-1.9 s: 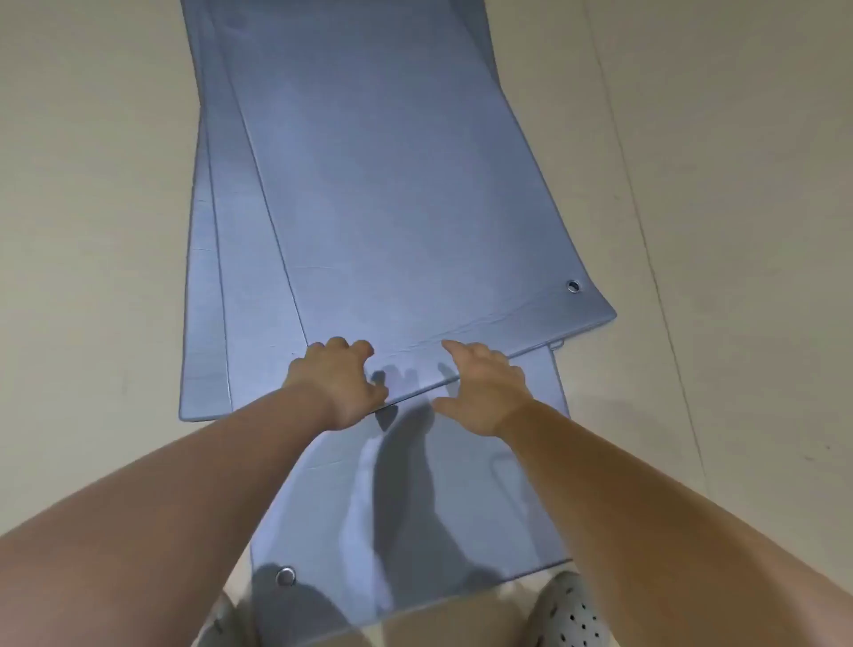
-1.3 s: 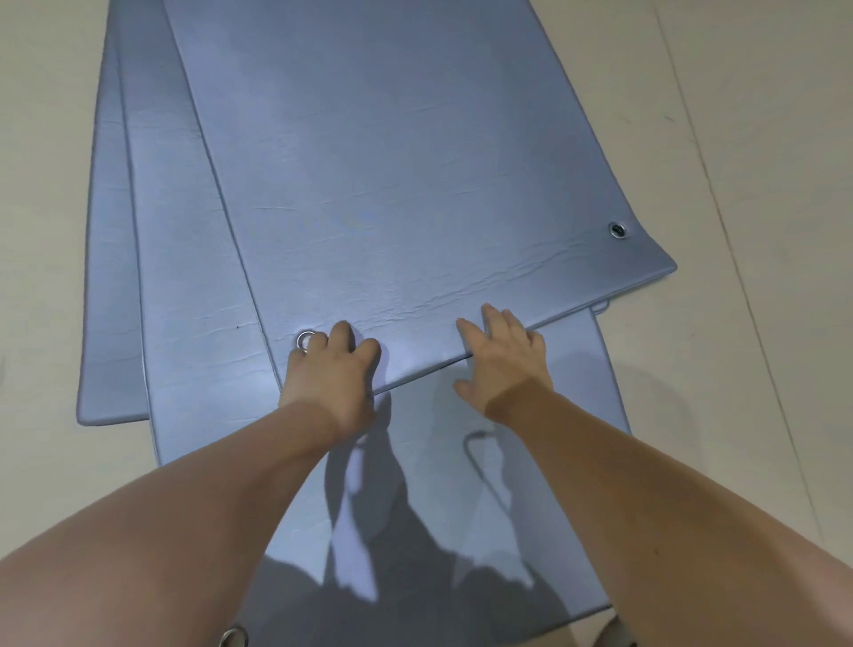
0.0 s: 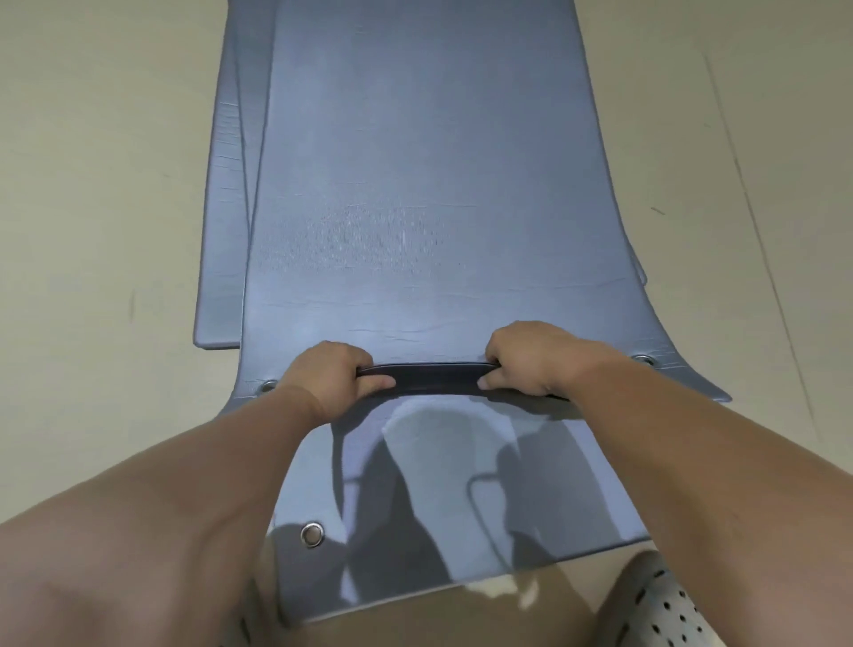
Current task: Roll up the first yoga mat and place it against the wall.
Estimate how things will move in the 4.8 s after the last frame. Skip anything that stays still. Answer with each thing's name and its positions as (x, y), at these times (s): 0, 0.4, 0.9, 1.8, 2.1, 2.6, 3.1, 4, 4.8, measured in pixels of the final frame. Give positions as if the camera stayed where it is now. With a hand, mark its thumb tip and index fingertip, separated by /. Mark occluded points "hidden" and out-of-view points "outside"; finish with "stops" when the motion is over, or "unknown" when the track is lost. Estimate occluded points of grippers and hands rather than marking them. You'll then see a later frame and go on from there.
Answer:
grey yoga mat with black underside: (433, 187) (434, 196) (446, 205) (435, 211) (435, 214) (422, 224) (428, 220) (430, 203) (438, 196)
left hand: (392, 376)/(356, 390) (394, 321)/(361, 322) (418, 365)/(412, 326) (413, 362)/(413, 322) (406, 375)/(405, 355) (405, 376)/(401, 361) (401, 327)/(397, 290) (420, 326)/(420, 280) (454, 357)/(422, 254)
right hand: (479, 380)/(507, 378) (489, 360)/(473, 314) (491, 355)/(468, 307) (509, 351)/(470, 309) (506, 357)/(467, 347) (501, 385)/(468, 335) (492, 357)/(456, 298) (494, 336)/(467, 272) (460, 344)/(473, 267)

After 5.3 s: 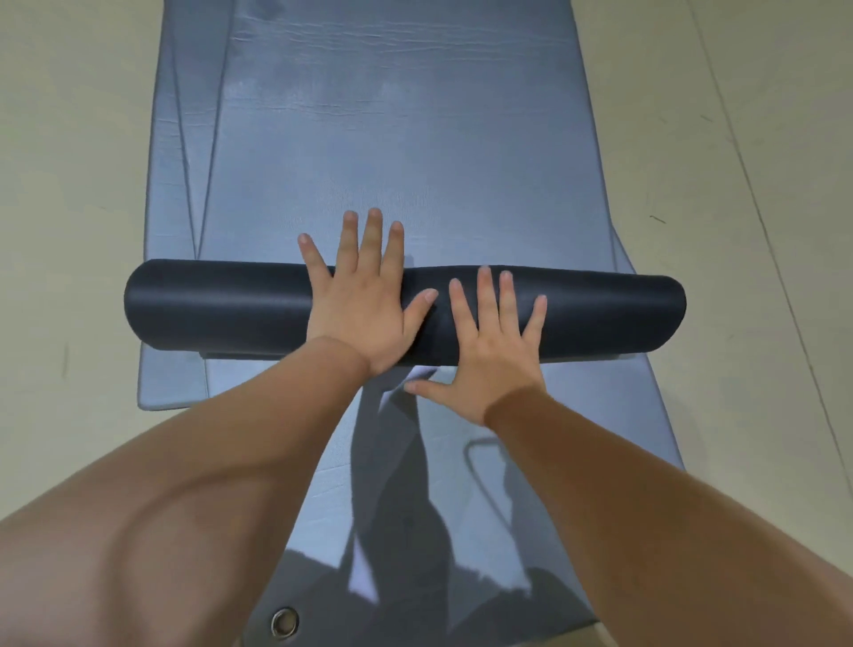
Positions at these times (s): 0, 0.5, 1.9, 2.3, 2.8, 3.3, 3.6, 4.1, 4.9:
grey yoga mat with black underside: (407, 200) (409, 180) (422, 232) (417, 212) (424, 178) (425, 214) (434, 300) (439, 304) (445, 243)
left hand: (430, 283)/(393, 219) (401, 342)/(379, 232) (420, 426)/(373, 304) (433, 355)/(392, 219) (389, 312)/(400, 209) (366, 324)/(400, 254) (379, 426)/(415, 344) (431, 467)/(413, 361) (449, 392)/(419, 264)
right hand: (407, 376)/(460, 280) (440, 341)/(446, 223) (452, 410)/(469, 327) (451, 403)/(491, 288) (479, 323)/(476, 202) (482, 350)/(472, 256) (498, 450)/(484, 351) (507, 444)/(488, 326) (501, 391)/(523, 242)

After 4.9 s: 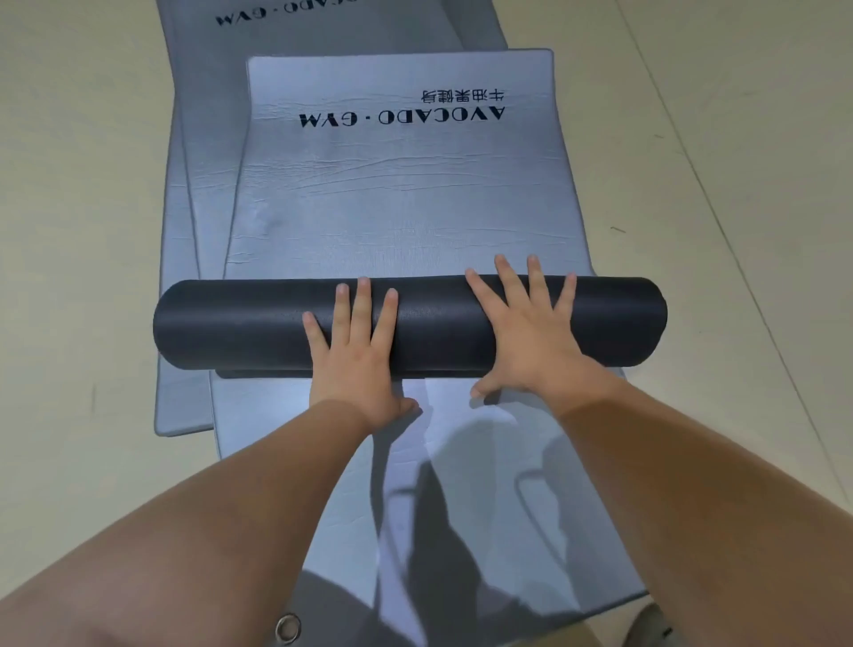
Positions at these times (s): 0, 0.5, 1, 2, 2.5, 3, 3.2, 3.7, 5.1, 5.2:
grey yoga mat with black underside: (407, 267) (407, 259) (408, 273) (400, 252) (375, 363) (369, 372) (360, 356) (357, 328) (380, 363) (380, 353)
left hand: (423, 399)/(384, 287) (388, 341)/(387, 246) (377, 335)/(389, 271) (369, 319)/(376, 236) (346, 461)/(351, 369) (396, 458)/(340, 348) (388, 373)/(336, 299) (352, 295)/(308, 263) (404, 417)/(347, 324) (400, 392)/(347, 305)
right hand: (469, 394)/(475, 261) (470, 361)/(455, 252) (486, 341)/(448, 265) (445, 322)/(417, 235) (446, 434)/(385, 357) (428, 434)/(386, 336) (409, 379)/(399, 283) (461, 398)/(435, 293) (457, 419)/(417, 308) (420, 410)/(405, 291)

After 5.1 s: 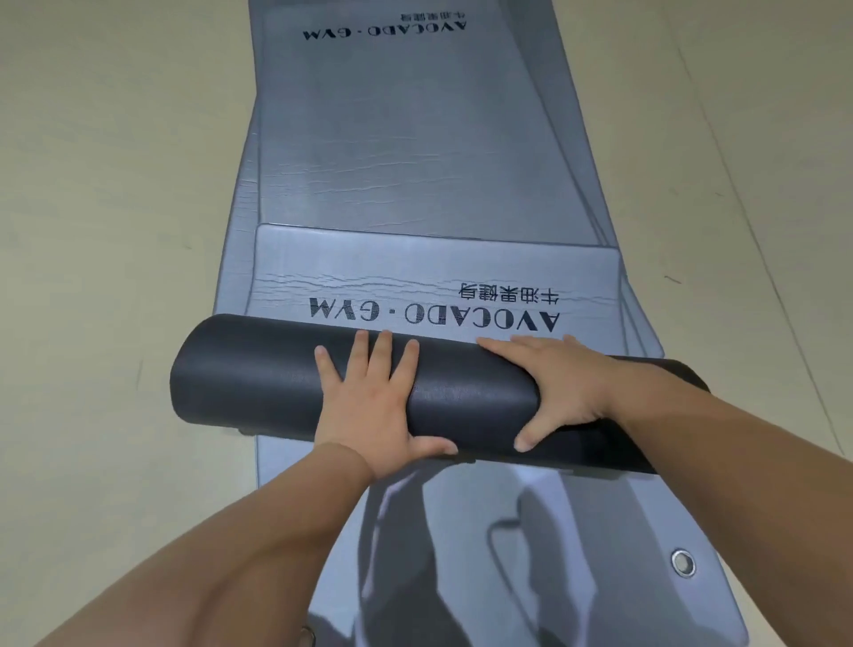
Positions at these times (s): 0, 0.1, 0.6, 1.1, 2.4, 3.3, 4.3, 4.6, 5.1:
grey yoga mat with black underside: (440, 380) (442, 371) (445, 339) (455, 317) (455, 279) (428, 372) (460, 321) outside hidden
left hand: (461, 439)/(410, 337) (461, 413)/(411, 319) (473, 343)/(415, 301) (465, 316)/(440, 269) (430, 331)/(453, 244) (391, 325)/(329, 335) (465, 294)/(438, 293) unknown
right hand: (513, 448)/(480, 331) (480, 434)/(475, 313) (473, 410)/(505, 325) (490, 320)/(504, 270) (494, 336)/(490, 235) (444, 430)/(477, 353) (457, 334)/(486, 277) unknown

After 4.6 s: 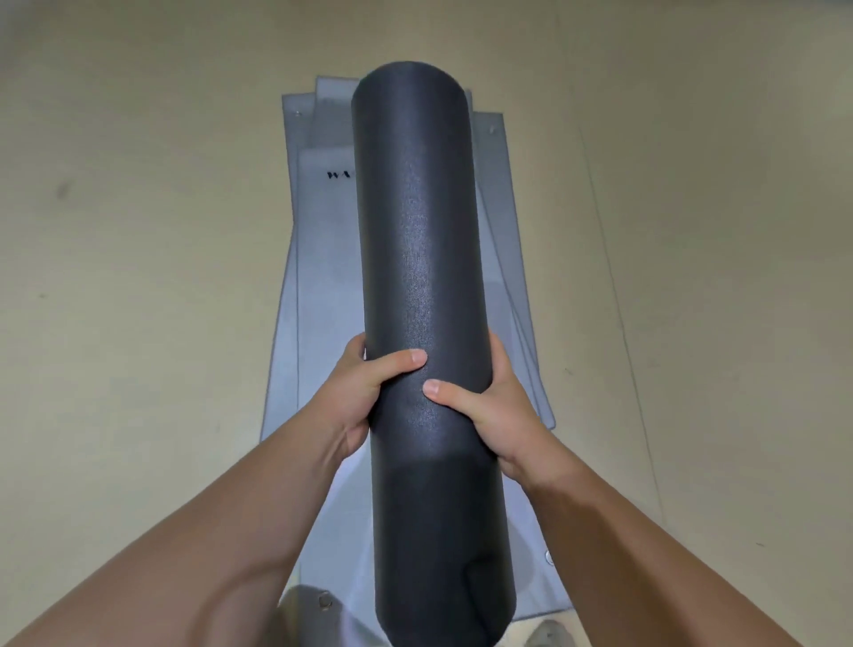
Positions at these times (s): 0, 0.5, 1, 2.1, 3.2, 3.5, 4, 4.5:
grey yoga mat with black underside: (429, 360) hidden hidden outside outside outside outside outside

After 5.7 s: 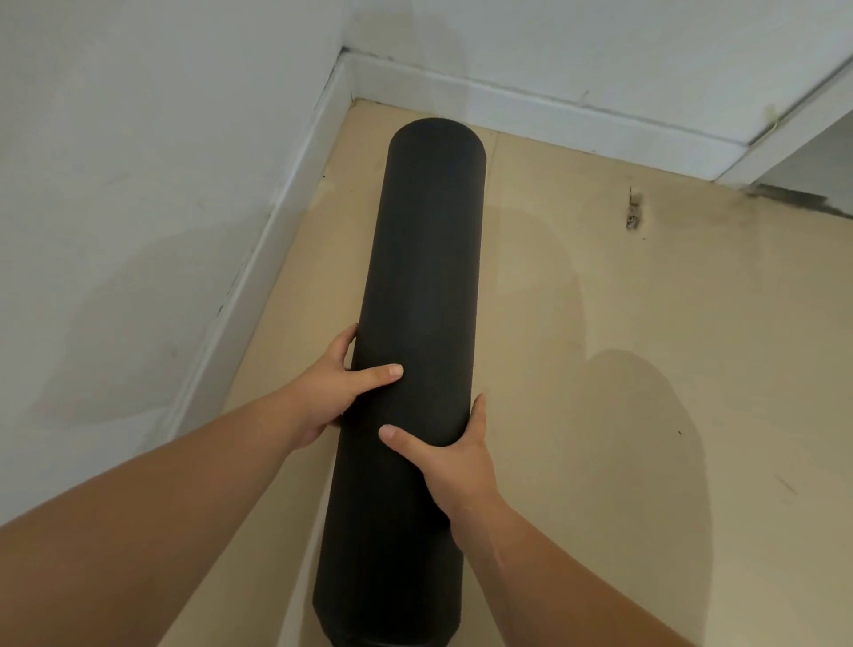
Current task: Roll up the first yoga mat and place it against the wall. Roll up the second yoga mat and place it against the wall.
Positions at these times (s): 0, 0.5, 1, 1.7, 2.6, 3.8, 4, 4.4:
grey yoga mat with black underside: (411, 374) (357, 310) (324, 246) (370, 73) (370, 73) hidden hidden hidden
left hand: (405, 367)/(366, 322) (336, 306)/(323, 264) (299, 308)/(285, 260) unknown
right hand: (378, 428)/(477, 387) (321, 336)/(397, 312) (311, 287)/(376, 267) unknown

